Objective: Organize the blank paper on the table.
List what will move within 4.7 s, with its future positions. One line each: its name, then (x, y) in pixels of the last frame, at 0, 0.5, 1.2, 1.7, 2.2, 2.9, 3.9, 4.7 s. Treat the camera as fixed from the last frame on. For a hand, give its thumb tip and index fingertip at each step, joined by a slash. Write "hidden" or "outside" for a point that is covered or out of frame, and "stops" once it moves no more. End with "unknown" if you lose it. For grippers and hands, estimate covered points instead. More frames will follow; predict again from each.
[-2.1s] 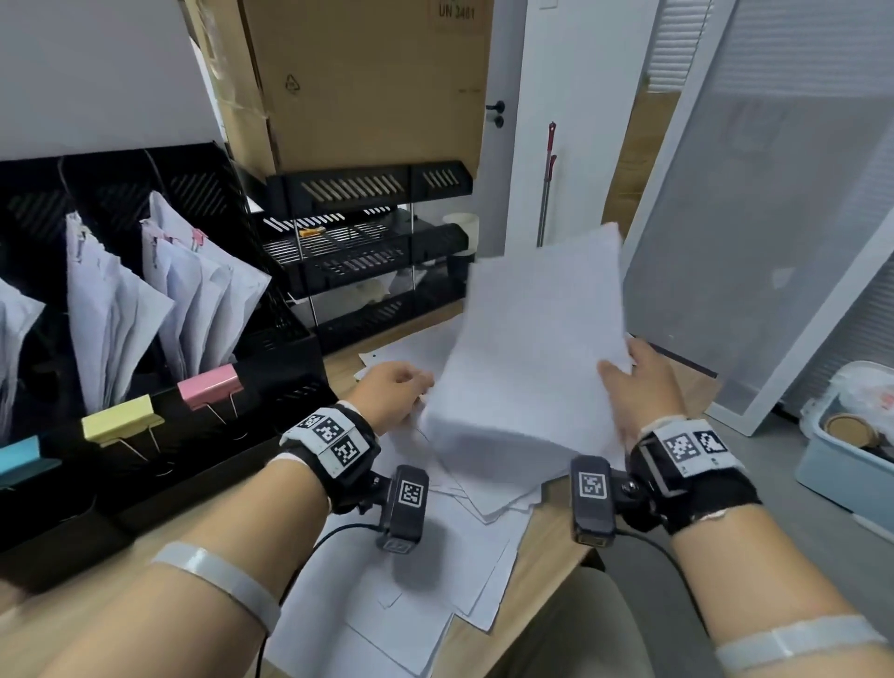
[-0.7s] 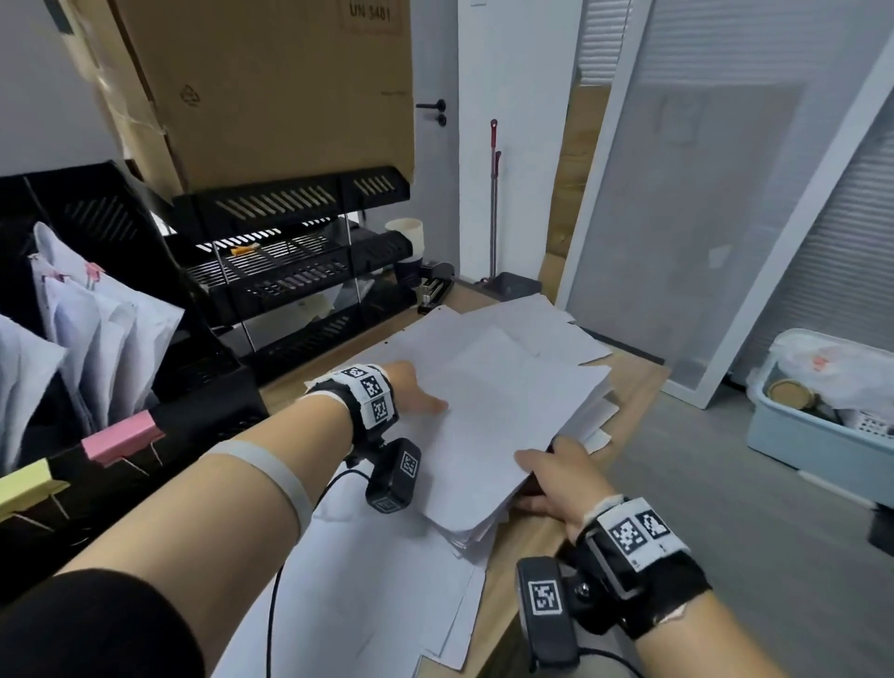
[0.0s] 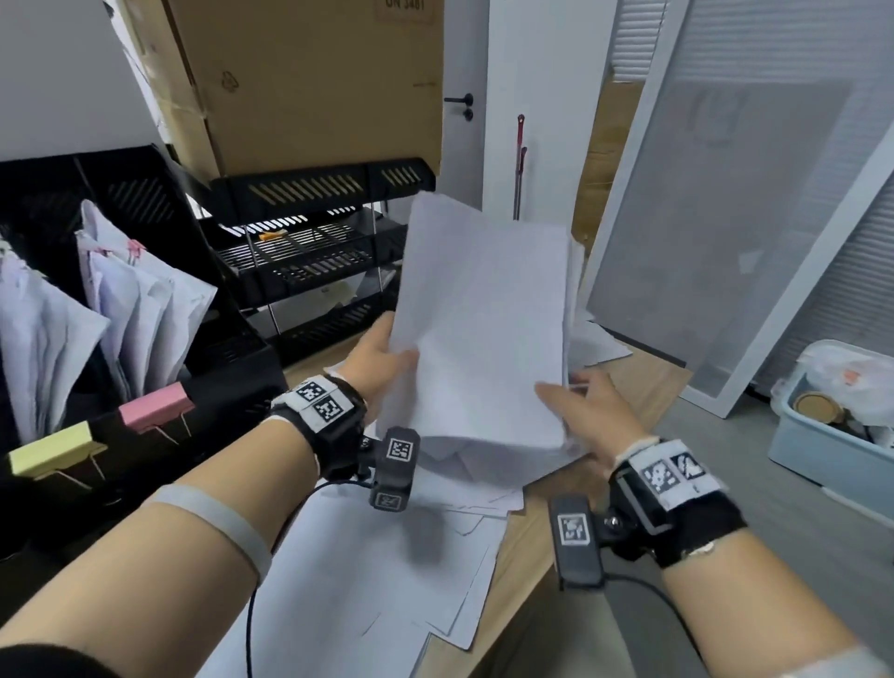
stack of blank white paper: (483, 328) (469, 367) (419, 384) (400, 322) (419, 293) (406, 292) (425, 319) (430, 306)
left hand: (420, 357)/(422, 324) (375, 403)/(372, 407) (381, 370)/(368, 393) (357, 365)/(350, 320) (360, 333)/(352, 296) (349, 332)/(324, 293) (339, 353)/(337, 344) (377, 302)/(374, 305)
right hand: (531, 384)/(557, 379) (545, 348)/(530, 344) (474, 365)/(473, 338) (470, 344)/(489, 304) (531, 257)/(568, 242) (550, 155)/(521, 155) (451, 212)/(457, 224) (475, 305)/(475, 289)

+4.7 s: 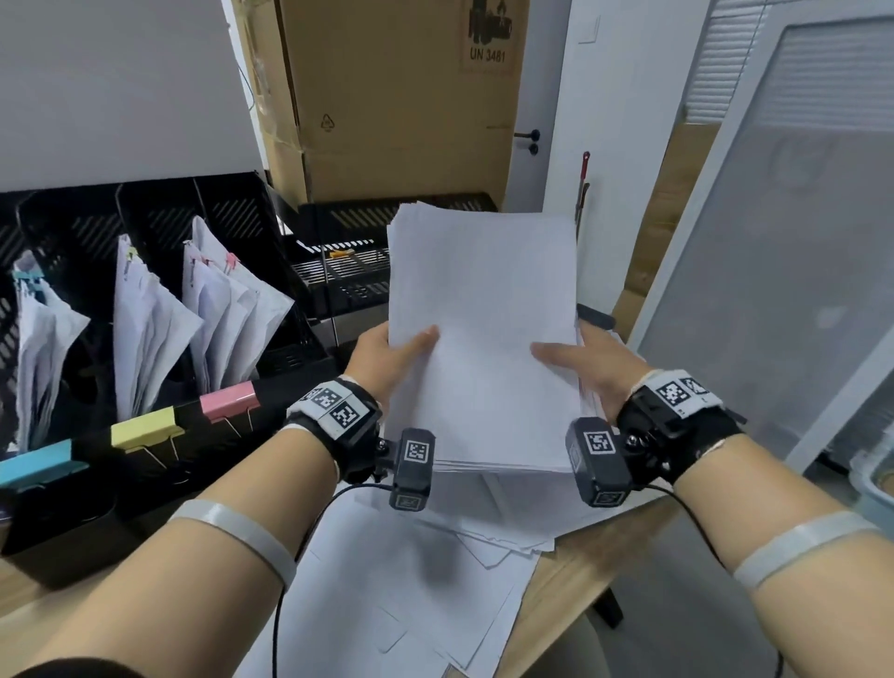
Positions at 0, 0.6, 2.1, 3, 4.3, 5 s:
stack of blank white paper: (483, 335) (513, 385) (556, 436) (519, 358) (479, 454) (483, 404)
left hand: (434, 326)/(430, 329) (415, 390)/(402, 383) (468, 409)/(453, 414) (461, 353)/(462, 319) (407, 442)/(398, 437) (419, 397)/(416, 382)
right hand: (527, 339)/(529, 323) (525, 412)/(527, 406) (634, 413)/(628, 405) (572, 361)/(580, 351) (510, 445)/(506, 431) (529, 443)/(554, 422)

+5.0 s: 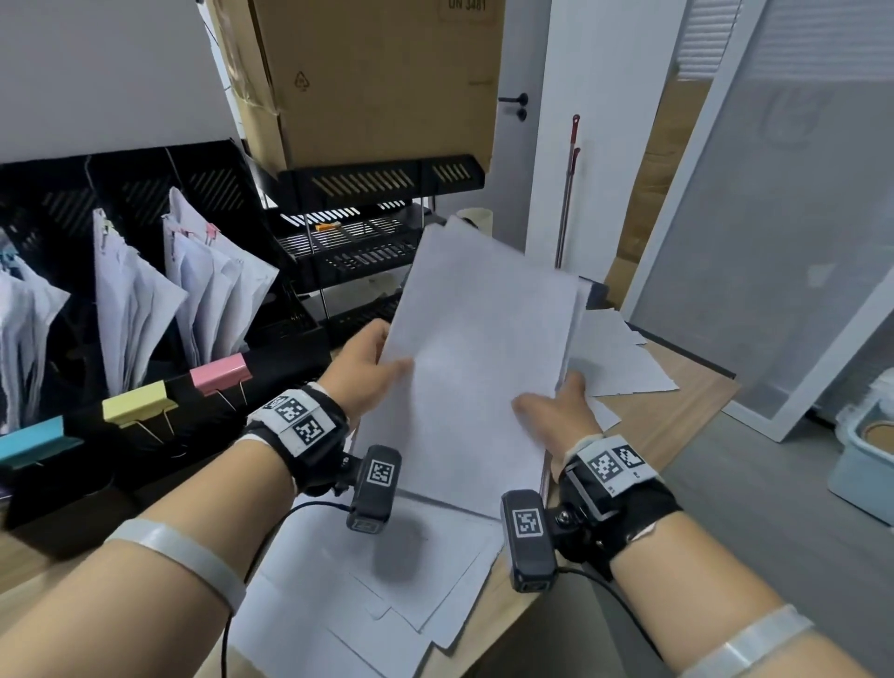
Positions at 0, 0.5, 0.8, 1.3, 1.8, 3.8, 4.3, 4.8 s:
stack of blank white paper: (475, 366) (492, 320) (504, 330) (570, 344) (553, 352) (583, 348) (567, 348) (512, 428)
left hand: (410, 362)/(407, 347) (431, 322)/(420, 296) (435, 341)/(425, 338) (456, 353)/(452, 360) (463, 350)/(441, 346) (517, 370)/(507, 378) (507, 365)/(503, 379) (366, 409)/(365, 420)
right hand: (521, 402)/(546, 381) (545, 341)/(560, 316) (564, 364)/(554, 355) (576, 370)/(578, 372) (574, 392)/(568, 381) (579, 387)/(583, 383) (566, 382)/(562, 368) (540, 481)/(538, 455)

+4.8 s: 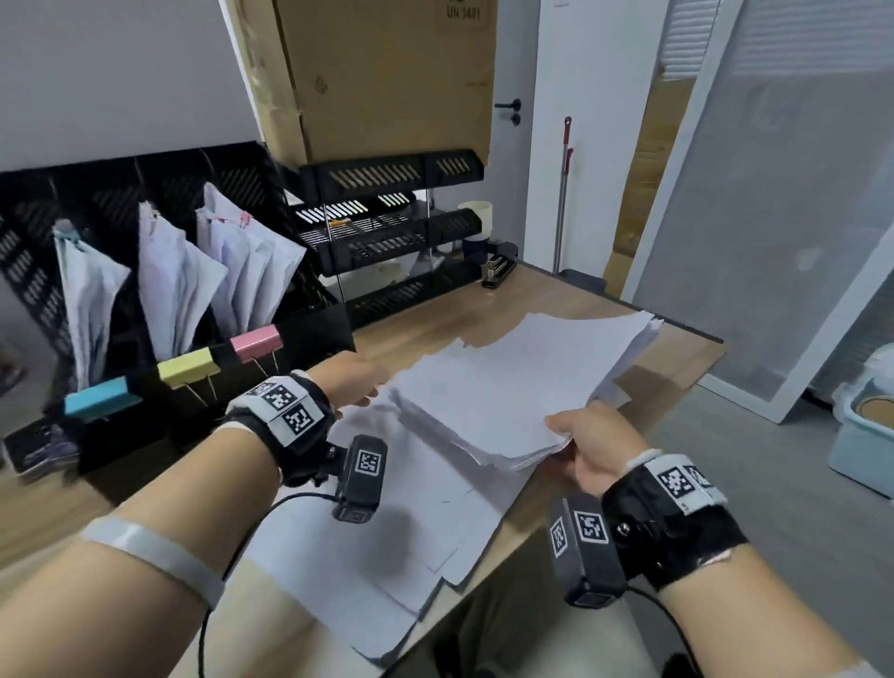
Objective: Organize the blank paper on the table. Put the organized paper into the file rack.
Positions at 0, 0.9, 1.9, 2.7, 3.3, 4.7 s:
stack of blank white paper: (517, 384) (443, 444) (425, 217) (427, 286) (432, 286) (426, 301)
left hand: (385, 373)/(384, 385) (388, 434)/(344, 427) (365, 265)/(341, 251) (389, 281)/(338, 255) (384, 287)/(358, 289) (384, 296)/(366, 285)
right hand: (544, 429)/(541, 409) (486, 459)/(494, 466) (495, 226)/(512, 230) (473, 255)/(506, 222) (483, 301)/(498, 281) (473, 316)/(480, 301)

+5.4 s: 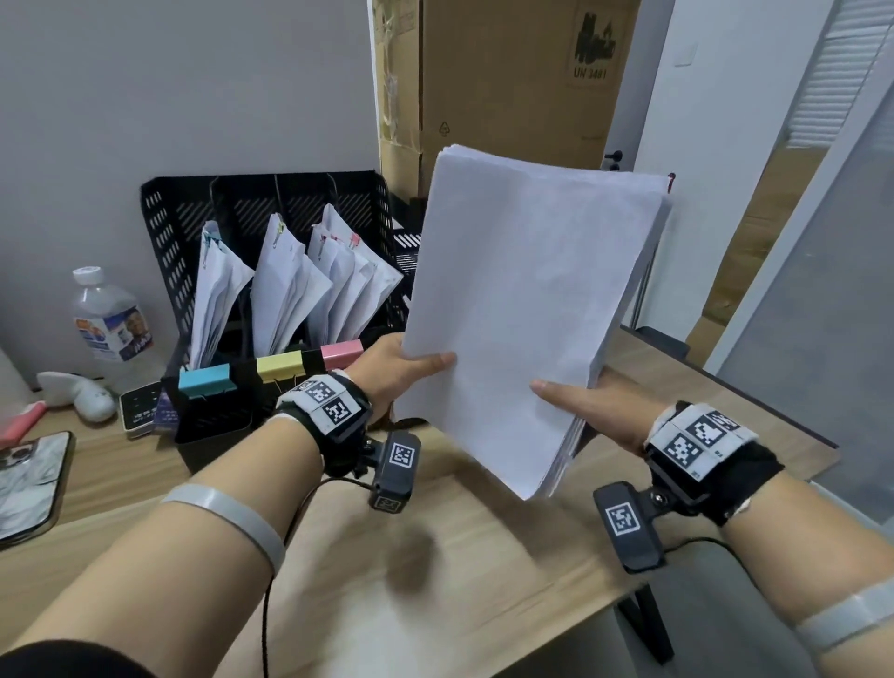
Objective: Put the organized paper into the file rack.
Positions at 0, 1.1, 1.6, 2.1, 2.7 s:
stack of blank white paper: (524, 315) (348, 231) (320, 196) (373, 234) (379, 250)
left hand: (450, 357)/(453, 354) (378, 300)/(378, 287) (365, 209)/(359, 215) (393, 238)/(392, 248) (349, 268)/(361, 279)
right hand: (531, 379)/(531, 377) (439, 257)/(413, 244) (385, 265)/(384, 250) (366, 286)/(381, 261) (384, 261)/(404, 259)

